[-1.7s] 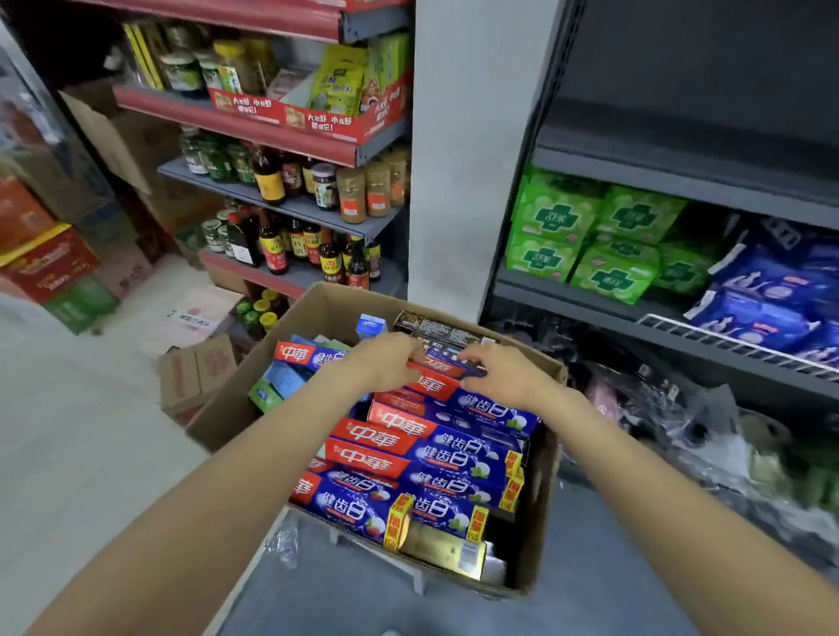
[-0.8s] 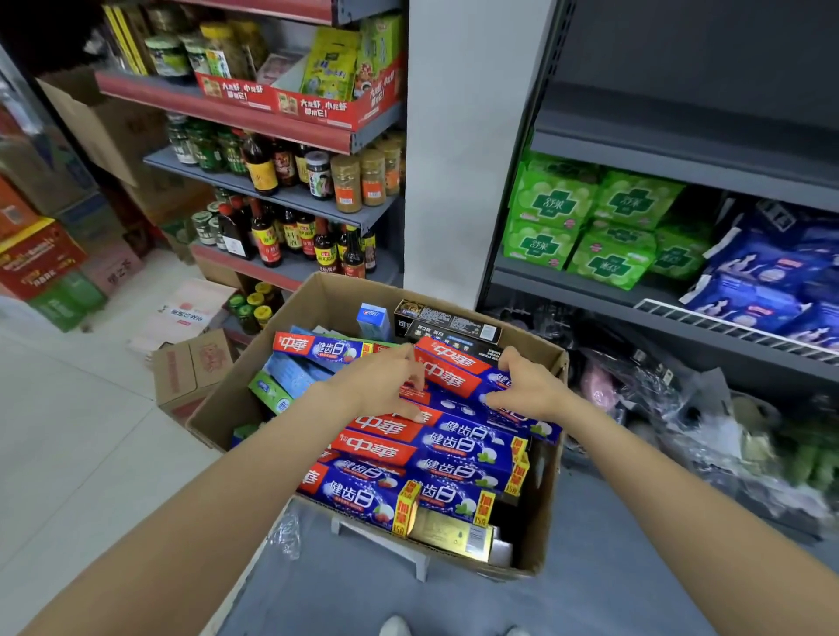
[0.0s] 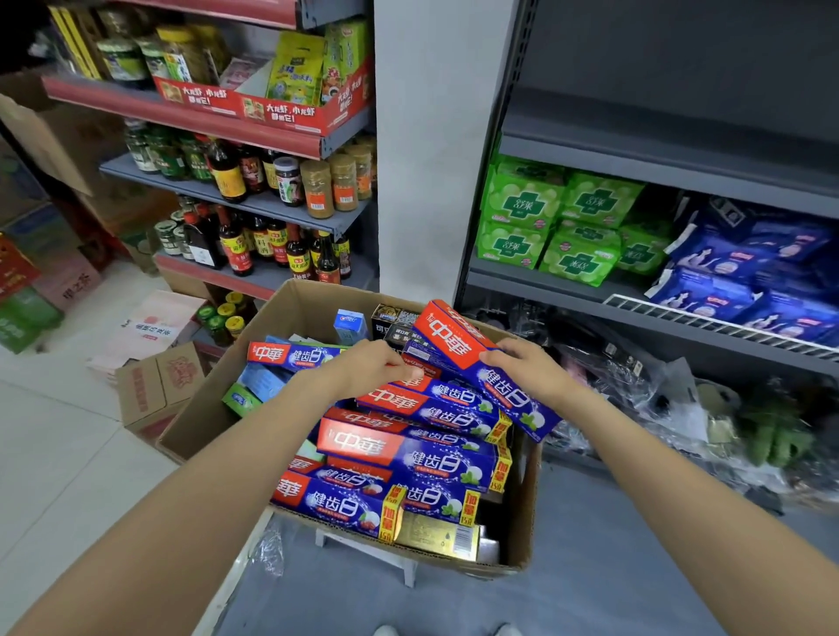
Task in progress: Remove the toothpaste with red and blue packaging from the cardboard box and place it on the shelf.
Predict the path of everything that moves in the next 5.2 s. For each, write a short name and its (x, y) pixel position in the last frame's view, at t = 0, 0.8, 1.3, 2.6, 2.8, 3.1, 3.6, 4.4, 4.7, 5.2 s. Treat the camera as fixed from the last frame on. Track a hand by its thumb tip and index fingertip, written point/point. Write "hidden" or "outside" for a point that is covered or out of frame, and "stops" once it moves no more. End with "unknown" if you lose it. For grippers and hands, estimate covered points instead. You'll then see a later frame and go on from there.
red and blue toothpaste box: (485, 370) (493, 349) (744, 299) outside outside outside outside outside outside outside
red and blue toothpaste box: (430, 404) (435, 381) (662, 336) outside outside outside outside outside outside outside
left hand: (424, 370)/(403, 386) (429, 357)/(421, 344) (672, 249)/(631, 229) outside outside outside outside outside outside outside
right hand: (478, 353)/(482, 359) (479, 360)/(486, 319) (707, 307)/(695, 269) outside outside outside outside outside outside outside

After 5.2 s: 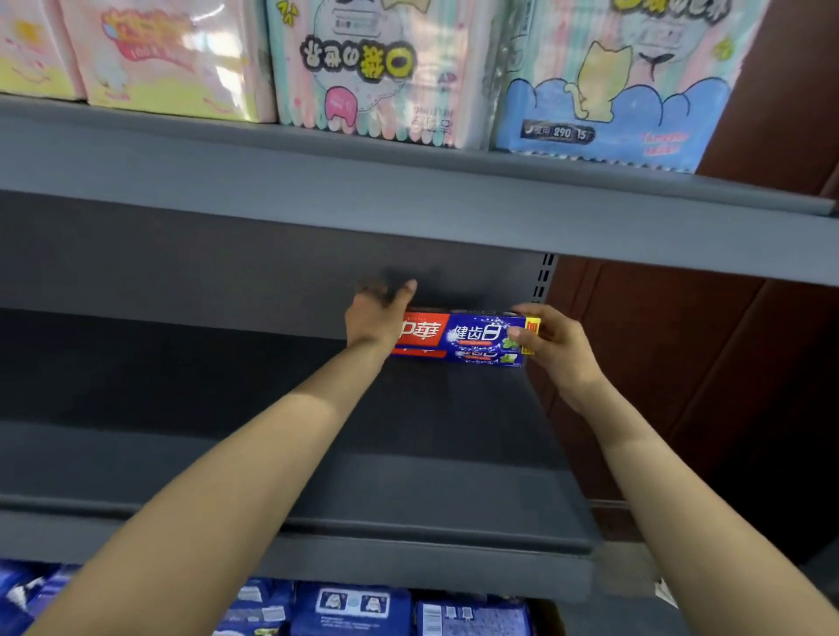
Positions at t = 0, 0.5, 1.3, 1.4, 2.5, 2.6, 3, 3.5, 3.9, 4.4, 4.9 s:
red and blue toothpaste box: (459, 330) (459, 307) (448, 314) (447, 312) hidden hidden hidden hidden hidden hidden (435, 312)
left hand: (411, 278)/(394, 294) (416, 306)/(405, 288) (400, 322)/(389, 293) (402, 322)/(390, 296) unknown
right hand: (511, 331)/(513, 313) (509, 302)/(523, 288) (499, 321)/(499, 301) (493, 326)/(500, 300) unknown

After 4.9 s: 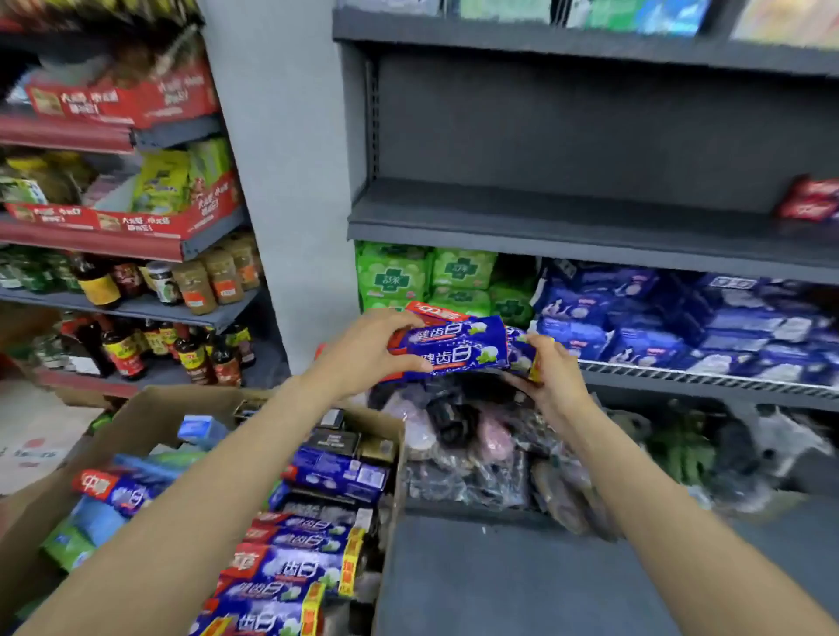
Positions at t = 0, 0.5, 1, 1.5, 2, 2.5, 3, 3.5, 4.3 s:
red and blue toothpaste box: (422, 351) (715, 258) (816, 223) outside outside (834, 219) outside stops
red and blue toothpaste box: (478, 330) (832, 236) outside outside outside outside outside outside outside
left hand: (432, 370)/(423, 328) (755, 264)/(745, 228) outside outside outside outside outside outside/(832, 174) (837, 189)/(815, 184)
right hand: (527, 335)/(522, 339) outside outside outside outside outside outside outside outside

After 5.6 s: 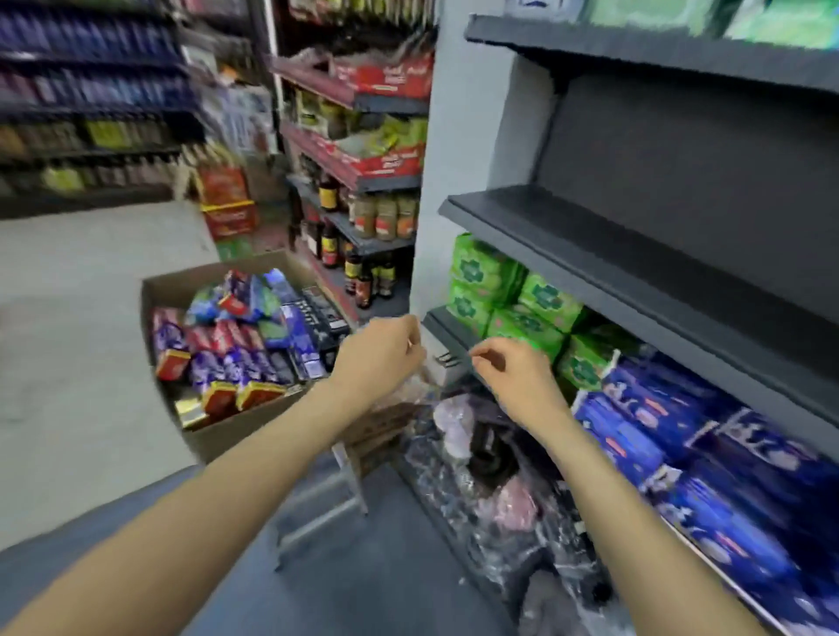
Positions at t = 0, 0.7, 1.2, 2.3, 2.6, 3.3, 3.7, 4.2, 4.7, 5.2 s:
red and blue toothpaste box: (302, 344) (302, 344) (289, 356) (322, 299) (421, 304) outside outside outside outside hidden
red and blue toothpaste box: hidden hidden (243, 345) (268, 289) (382, 302) outside outside outside outside outside
left hand: (420, 336)/(415, 337) (247, 354)/(262, 334) (252, 345)/(266, 343) (311, 286)/(288, 296) (424, 323)/(416, 312) outside outside outside outside outside
right hand: (475, 359)/(466, 356) (279, 351)/(298, 328) (264, 343)/(290, 343) (340, 299)/(334, 302) (426, 318)/(455, 323) outside outside outside outside outside

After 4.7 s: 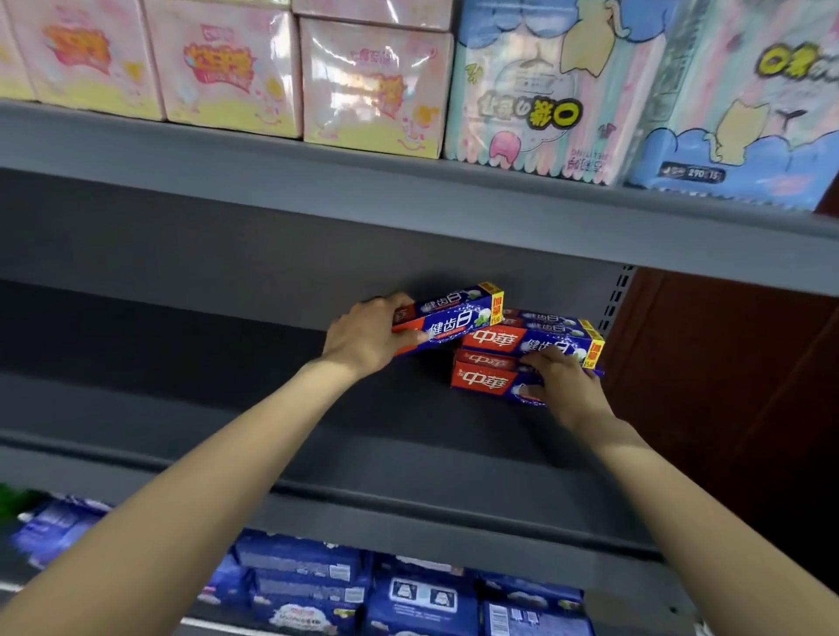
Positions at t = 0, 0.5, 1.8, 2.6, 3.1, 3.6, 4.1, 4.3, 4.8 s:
red and blue toothpaste box: (437, 320) (474, 360) (518, 389) stops
left hand: (430, 330)/(413, 303) (463, 372)/(458, 337) (395, 357)/(404, 353) outside unknown
right hand: (521, 387)/(520, 354) (510, 370)/(525, 297) (459, 395)/(451, 378) outside outside unknown

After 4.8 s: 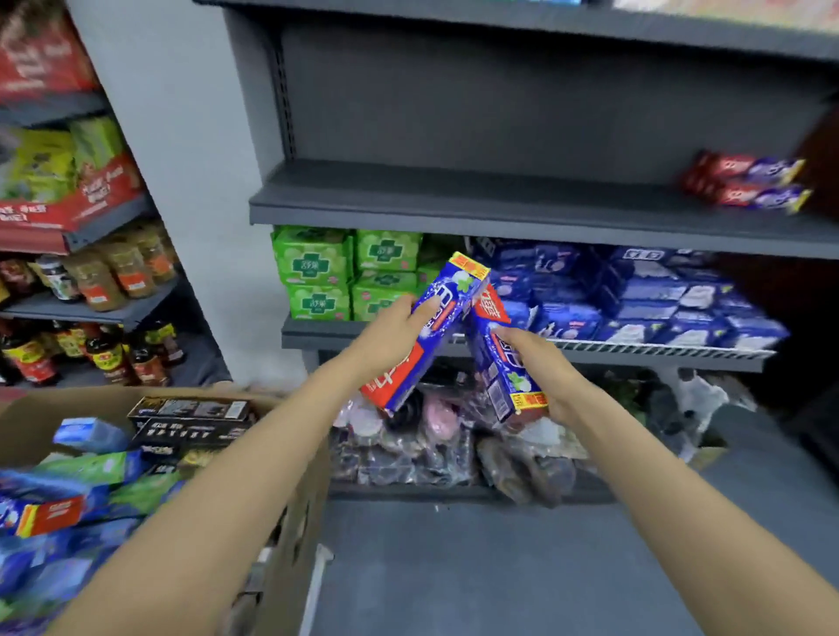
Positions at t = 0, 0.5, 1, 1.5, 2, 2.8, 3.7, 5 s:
red and blue toothpaste box: (502, 357) (739, 246) (808, 189) (820, 183) (820, 182) outside outside hidden
red and blue toothpaste box: (425, 333) (661, 222) (747, 150) (796, 146) (821, 135) (829, 160) (828, 190) outside
left hand: (442, 295)/(430, 316) (661, 219)/(644, 203) (746, 156)/(729, 136) (774, 158)/(765, 132) (784, 149)/(771, 123) (795, 177)/(783, 151) (777, 204)/(765, 185) (651, 274)/(641, 282)
right hand: (494, 332)/(485, 348) (698, 248)/(690, 252) (785, 191)/(791, 195) (793, 198)/(782, 177) (781, 195)/(768, 176) (820, 176)/(813, 141) (818, 202)/(810, 187) (672, 280)/(655, 283)

